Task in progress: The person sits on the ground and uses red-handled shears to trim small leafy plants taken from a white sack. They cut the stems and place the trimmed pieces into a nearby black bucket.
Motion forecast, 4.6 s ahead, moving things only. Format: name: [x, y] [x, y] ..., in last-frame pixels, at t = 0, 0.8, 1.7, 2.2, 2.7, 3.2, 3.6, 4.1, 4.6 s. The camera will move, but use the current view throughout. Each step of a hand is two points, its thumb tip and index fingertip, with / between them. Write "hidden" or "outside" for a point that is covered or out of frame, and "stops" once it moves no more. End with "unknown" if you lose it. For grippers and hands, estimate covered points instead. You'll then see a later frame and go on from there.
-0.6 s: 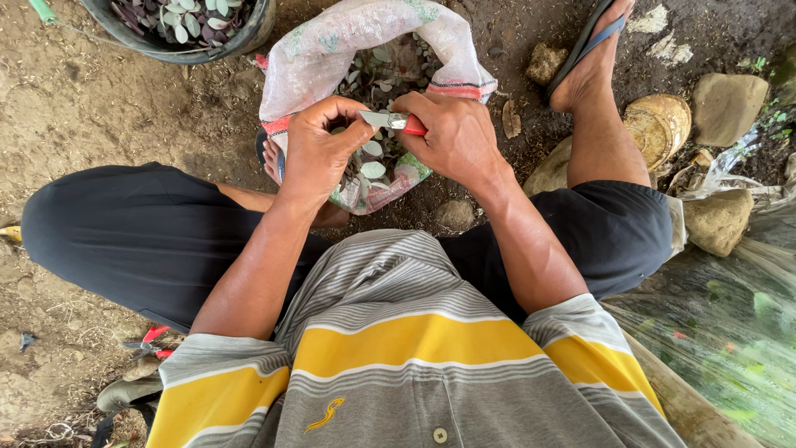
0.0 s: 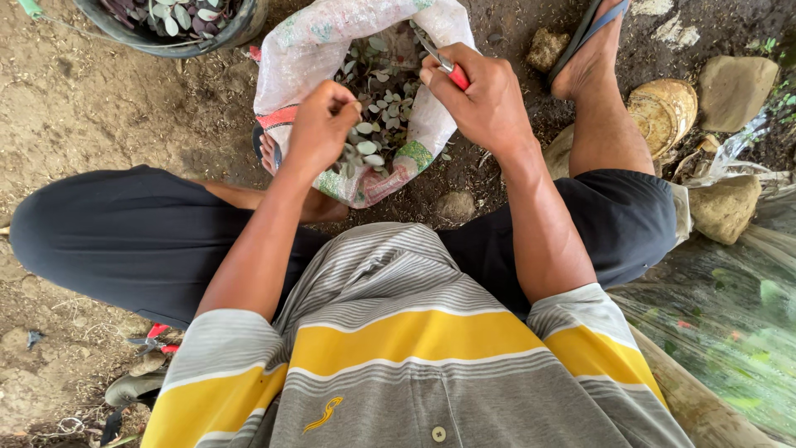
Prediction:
red-handled cutting tool: [449, 68] [450, 62] [420, 89] [399, 107] [411, 100] [403, 106] [394, 110] [394, 110] [432, 79]
bunch of leafy sprigs: [359, 147] [390, 133] [370, 149] [366, 152] [370, 154] [364, 143] [362, 143] stops
left hand: [361, 106]/[355, 103] [396, 109]/[395, 107] [378, 112]/[379, 105] [371, 113]/[375, 101] [373, 118]/[378, 112] [371, 112]/[365, 103] [368, 111]/[360, 102] [366, 113]/[359, 104] [354, 109]/[352, 105]
right hand: [427, 74]/[433, 61] [430, 74]/[435, 63] [393, 102]/[394, 98] [396, 117]/[392, 88] [401, 100]/[397, 82] [398, 113]/[394, 87] [394, 115]/[392, 91] [394, 116]/[392, 92] [419, 81]/[423, 74]

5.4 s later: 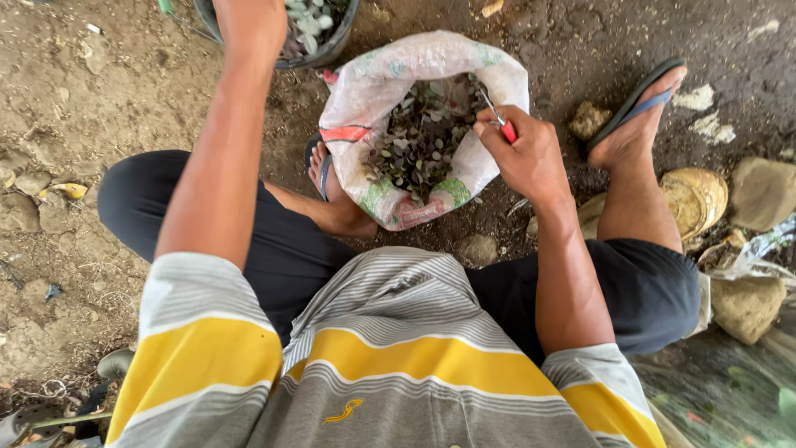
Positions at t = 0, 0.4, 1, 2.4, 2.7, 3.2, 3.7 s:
red-handled cutting tool: [502, 124] [507, 126] [506, 119] [484, 128] [478, 133] [453, 148] [449, 149]
right hand: [482, 126]/[485, 117] [483, 126]/[488, 115] [482, 120]/[486, 108] [460, 135]/[464, 127] [454, 139]/[454, 129] [451, 152]/[455, 136] [449, 155]/[451, 137]

